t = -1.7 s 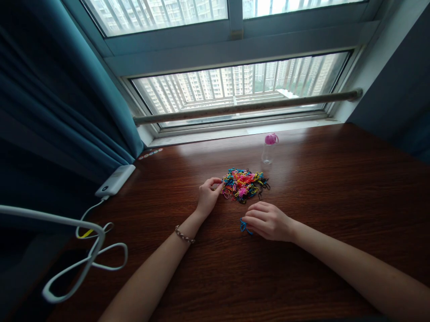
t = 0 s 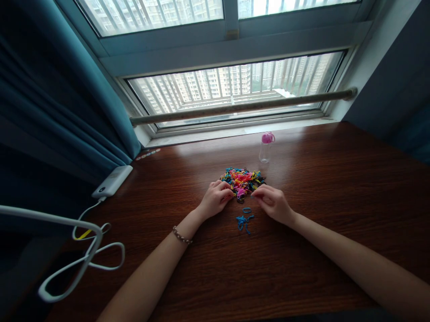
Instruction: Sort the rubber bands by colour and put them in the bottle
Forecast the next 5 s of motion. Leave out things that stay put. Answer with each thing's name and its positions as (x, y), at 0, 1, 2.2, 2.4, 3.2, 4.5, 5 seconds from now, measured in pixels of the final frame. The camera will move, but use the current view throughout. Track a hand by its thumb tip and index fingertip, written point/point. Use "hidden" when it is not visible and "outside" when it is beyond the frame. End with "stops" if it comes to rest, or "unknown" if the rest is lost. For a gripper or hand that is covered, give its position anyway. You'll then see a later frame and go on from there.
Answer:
blue rubber band: (252, 195) (242, 250) stops
blue rubber band: hidden hidden (239, 200) (246, 216) hidden hidden hidden
blue rubber band: hidden hidden hidden hidden hidden (235, 191) (248, 216)
left hand: (232, 196)/(234, 197) (242, 204)/(248, 204) (238, 205)/(240, 205) (243, 214)/(245, 211) (229, 191)/(231, 188) (234, 197)/(238, 195) (246, 220)/(250, 218)
right hand: (257, 199)/(252, 199) (255, 193)/(250, 193) (260, 189)/(256, 191) (260, 188)/(256, 190) (260, 189)/(254, 190) (261, 186)/(253, 180) (262, 184)/(263, 185)

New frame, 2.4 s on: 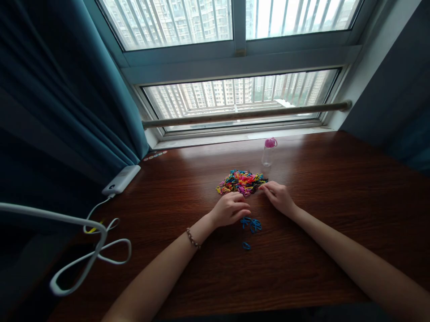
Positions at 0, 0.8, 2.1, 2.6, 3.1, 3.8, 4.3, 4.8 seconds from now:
blue rubber band: hidden hidden (239, 191) (252, 213) (252, 214) (252, 214) hidden hidden
blue rubber band: hidden hidden hidden hidden hidden (266, 182) (244, 218) (245, 218)
left hand: (248, 211)/(249, 209) (233, 191)/(235, 188) (239, 196)/(242, 194) (250, 217)/(254, 215) (245, 207)/(248, 206) (226, 186)/(228, 180) (223, 185)/(226, 181) (222, 184)/(224, 181)
right hand: (264, 188)/(259, 190) (263, 189)/(257, 190) (264, 186)/(256, 180) (265, 184)/(266, 185) (266, 183)/(268, 186) (267, 184)/(265, 186) (254, 222)/(244, 217) (254, 221)/(245, 218)

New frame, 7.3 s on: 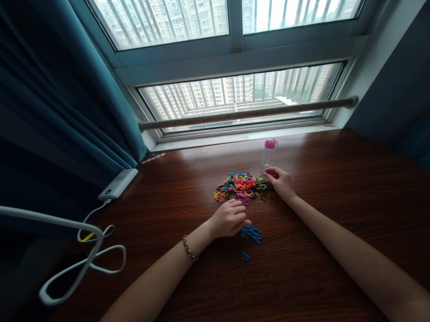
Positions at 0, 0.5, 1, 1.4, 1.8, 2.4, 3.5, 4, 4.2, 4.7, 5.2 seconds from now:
blue rubber band: hidden hidden hidden (220, 185) (221, 186) (252, 229) hidden hidden hidden hidden hidden
left hand: (247, 221)/(240, 222) (221, 191)/(222, 191) (222, 188)/(222, 188) (218, 186)/(218, 183) (220, 186)/(221, 187) (253, 230)/(251, 227) (224, 188)/(226, 187) (225, 190)/(226, 188) (225, 190)/(226, 188) (221, 187)/(222, 188) (222, 188)/(222, 186)
right hand: (265, 174)/(264, 172) (254, 193)/(251, 195) (272, 170)/(271, 173) (269, 175)/(268, 175) (268, 184)/(268, 183) (268, 179)/(267, 181) (267, 185)/(267, 183) (267, 184)/(267, 182) (267, 182)/(267, 181) (268, 176)/(269, 177) (262, 192)/(261, 193)

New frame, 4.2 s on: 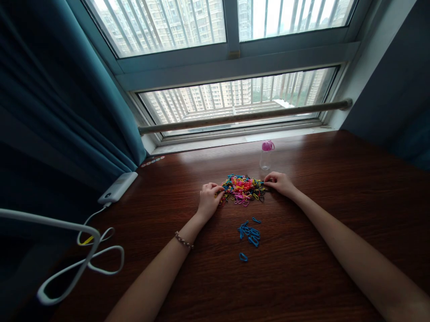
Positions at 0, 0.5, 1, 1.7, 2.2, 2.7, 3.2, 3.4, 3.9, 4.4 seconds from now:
blue rubber band: hidden hidden (220, 188) (246, 207) (254, 225) hidden hidden hidden hidden hidden
left hand: (224, 192)/(224, 190) (219, 189)/(220, 190) (220, 190)/(221, 188) (242, 212)/(246, 209) (253, 229)/(258, 224) (224, 190)/(225, 188) (228, 195)/(232, 193) (227, 194)/(231, 193) (225, 193)/(226, 192) (220, 190)/(222, 186)
right hand: (265, 183)/(265, 183) (266, 178)/(267, 179) (259, 193)/(258, 194) (254, 192)/(251, 191) (254, 191)/(255, 191) (252, 193)/(251, 193) (262, 182)/(261, 182) (262, 185)/(261, 184) (264, 180)/(260, 180) (266, 177)/(265, 177)

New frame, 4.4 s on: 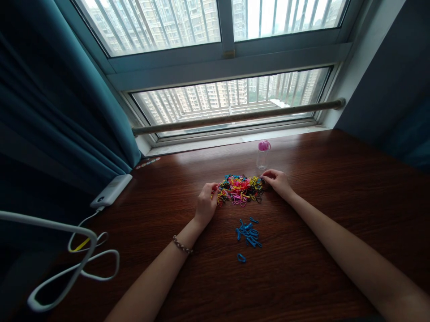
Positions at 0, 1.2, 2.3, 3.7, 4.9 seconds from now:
blue rubber band: hidden (260, 176) (241, 221) hidden hidden
left hand: (217, 190)/(219, 187) (222, 194)/(225, 192) (215, 189)/(219, 186) (212, 188)/(212, 183) (210, 184)/(212, 186)
right hand: (263, 177)/(262, 177) (262, 178)/(260, 175) (244, 216)/(242, 215) (264, 173)/(264, 179) (264, 172)/(262, 176)

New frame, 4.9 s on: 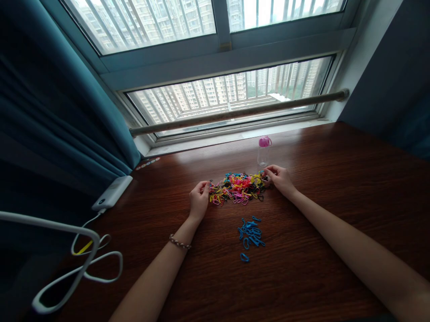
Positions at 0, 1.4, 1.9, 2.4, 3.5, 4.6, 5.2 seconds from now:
blue rubber band: hidden (212, 185) (246, 211) hidden hidden hidden hidden
blue rubber band: hidden hidden hidden hidden hidden (264, 168) (243, 197)
left hand: (210, 184)/(212, 185) (212, 185)/(213, 183) (243, 215)/(248, 208) (227, 190)/(229, 185) (219, 188)/(220, 184) (237, 209)/(239, 209) (224, 190)/(226, 182)
right hand: (265, 169)/(264, 174) (250, 191)/(249, 197) (253, 183)/(247, 175) (254, 182)/(247, 178) (258, 177)/(257, 176) (268, 171)/(262, 170) (248, 201)/(239, 200)

